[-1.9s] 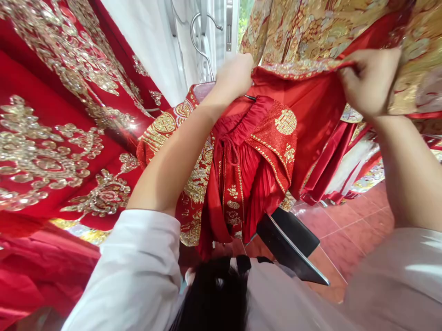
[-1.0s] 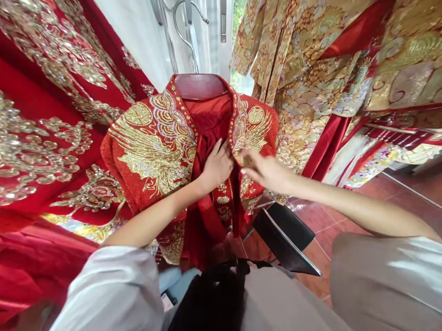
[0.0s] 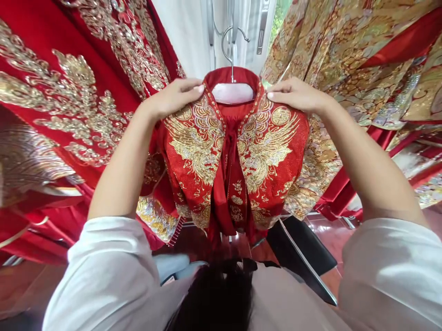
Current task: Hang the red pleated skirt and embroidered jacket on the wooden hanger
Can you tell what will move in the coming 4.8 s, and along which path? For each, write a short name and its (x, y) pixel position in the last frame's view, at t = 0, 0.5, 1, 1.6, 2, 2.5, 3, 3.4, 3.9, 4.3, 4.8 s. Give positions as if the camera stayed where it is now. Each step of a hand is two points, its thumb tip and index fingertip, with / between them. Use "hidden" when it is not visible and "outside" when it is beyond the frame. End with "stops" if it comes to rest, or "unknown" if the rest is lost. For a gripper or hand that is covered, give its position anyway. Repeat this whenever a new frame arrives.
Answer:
red jacket with gold embroidery: (235, 156) (235, 154) (233, 151) (230, 155) (230, 154) (230, 154) stops
left hand: (209, 91)/(205, 105) (198, 118)/(182, 109) (214, 187)/(208, 179) (226, 199)/(224, 193) unknown

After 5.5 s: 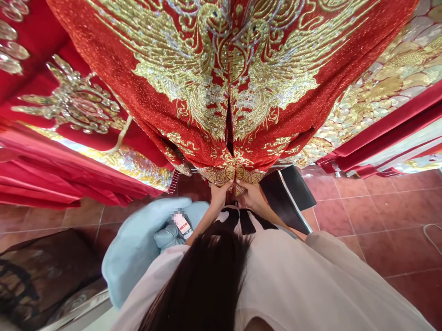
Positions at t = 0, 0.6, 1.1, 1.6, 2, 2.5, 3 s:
left hand: (233, 180)/(227, 173) (232, 180)/(227, 173) (229, 179)/(226, 180) (229, 180)/(225, 178) (227, 182)/(223, 180) (231, 183)/(226, 178) (227, 171)/(223, 169)
right hand: (237, 182)/(241, 173) (235, 180)/(241, 171) (234, 188)/(233, 194) (230, 180)/(231, 185) (227, 181)/(230, 187) (233, 150)/(235, 153) outside

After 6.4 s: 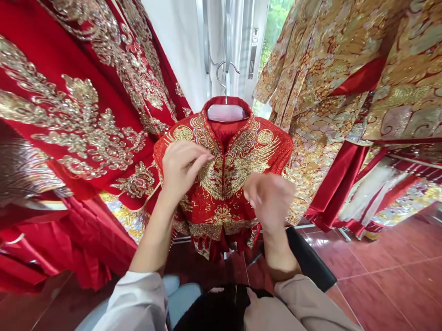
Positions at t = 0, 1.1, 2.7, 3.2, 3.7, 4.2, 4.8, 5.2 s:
red jacket with gold embroidery: (224, 175) (224, 175) hidden hidden (294, 267) (286, 264) stops
red pleated skirt: (224, 244) (224, 244) (224, 244) (216, 181) (218, 173) (223, 180) (226, 190) (230, 194)
left hand: (209, 155)/(211, 162) (183, 142)/(161, 110) (171, 164)/(172, 163) (174, 171)/(169, 163) (223, 172)/(222, 161) (216, 169)/(216, 162) (217, 219)/(222, 204) (226, 164)/(230, 153)
right hand: (249, 171)/(252, 196) (270, 202)/(274, 199) unknown

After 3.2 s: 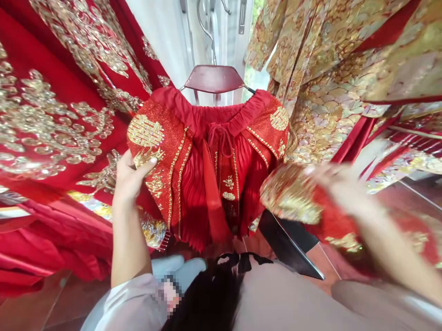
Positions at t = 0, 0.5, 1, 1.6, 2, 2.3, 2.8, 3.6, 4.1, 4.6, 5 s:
red pleated skirt: (214, 170) (214, 158) (220, 165) (222, 175) (228, 178) (226, 178) (226, 173) (224, 174) (226, 174) (224, 181) (223, 186)
left hand: (159, 159)/(152, 150) (218, 156)/(216, 143) (210, 153)/(208, 144) (214, 204)/(219, 189) (221, 146)/(224, 133) (215, 161)/(214, 157) (216, 160)/(215, 160) (208, 156)/(209, 158) (194, 121)/(176, 106) (131, 82)/(125, 100) (113, 123)/(102, 122)

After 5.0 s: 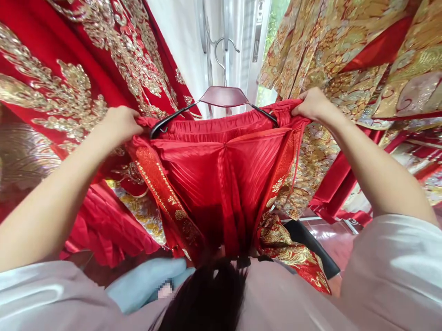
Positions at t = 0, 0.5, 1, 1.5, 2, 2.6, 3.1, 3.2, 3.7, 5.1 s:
red pleated skirt: (222, 184) (224, 196) (219, 207) (221, 198) (226, 186) (232, 181) (233, 168) (225, 171) (218, 179) (223, 174)
left hand: (145, 130)/(138, 129) (168, 153)/(158, 154) (170, 162)/(162, 160) (163, 134)/(157, 135) (191, 125)/(191, 118) (267, 101)/(258, 107) (261, 103)/(255, 105) (256, 102)/(258, 100) (191, 113)/(183, 115) (191, 111)/(180, 124)
right hand: (292, 111)/(301, 113) (286, 146)/(289, 142) (305, 119)/(287, 136) (297, 113)/(299, 129) (289, 120)/(293, 140) (295, 133)/(290, 127) (289, 91)/(279, 74) (260, 124)/(250, 123) (271, 120)/(271, 109) (276, 106)/(281, 119)

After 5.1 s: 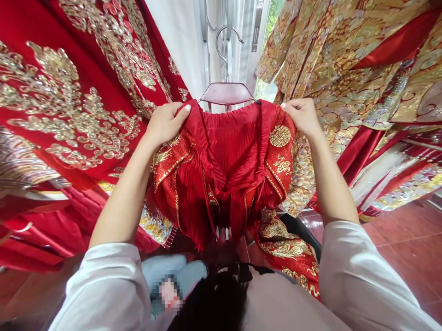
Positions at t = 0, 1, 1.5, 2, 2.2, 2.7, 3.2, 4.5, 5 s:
red pleated skirt: (224, 175) (229, 174) (230, 168) (223, 167) (227, 169) (226, 168) (229, 167) (226, 169) (228, 163)
left hand: (189, 108)/(178, 122) (194, 115)/(193, 118) (192, 92)/(175, 111) (182, 109)/(167, 123) (178, 119)/(172, 123) (207, 179)/(206, 182) (221, 178)/(221, 179) (180, 133)/(177, 136) (181, 105)/(181, 110)
right hand: (280, 105)/(284, 117) (289, 112)/(290, 118) (264, 102)/(276, 113) (266, 113)/(266, 116) (271, 111)/(269, 117) (242, 174)/(248, 181) (234, 176)/(242, 178) (194, 102)/(199, 109) (196, 98)/(203, 107)

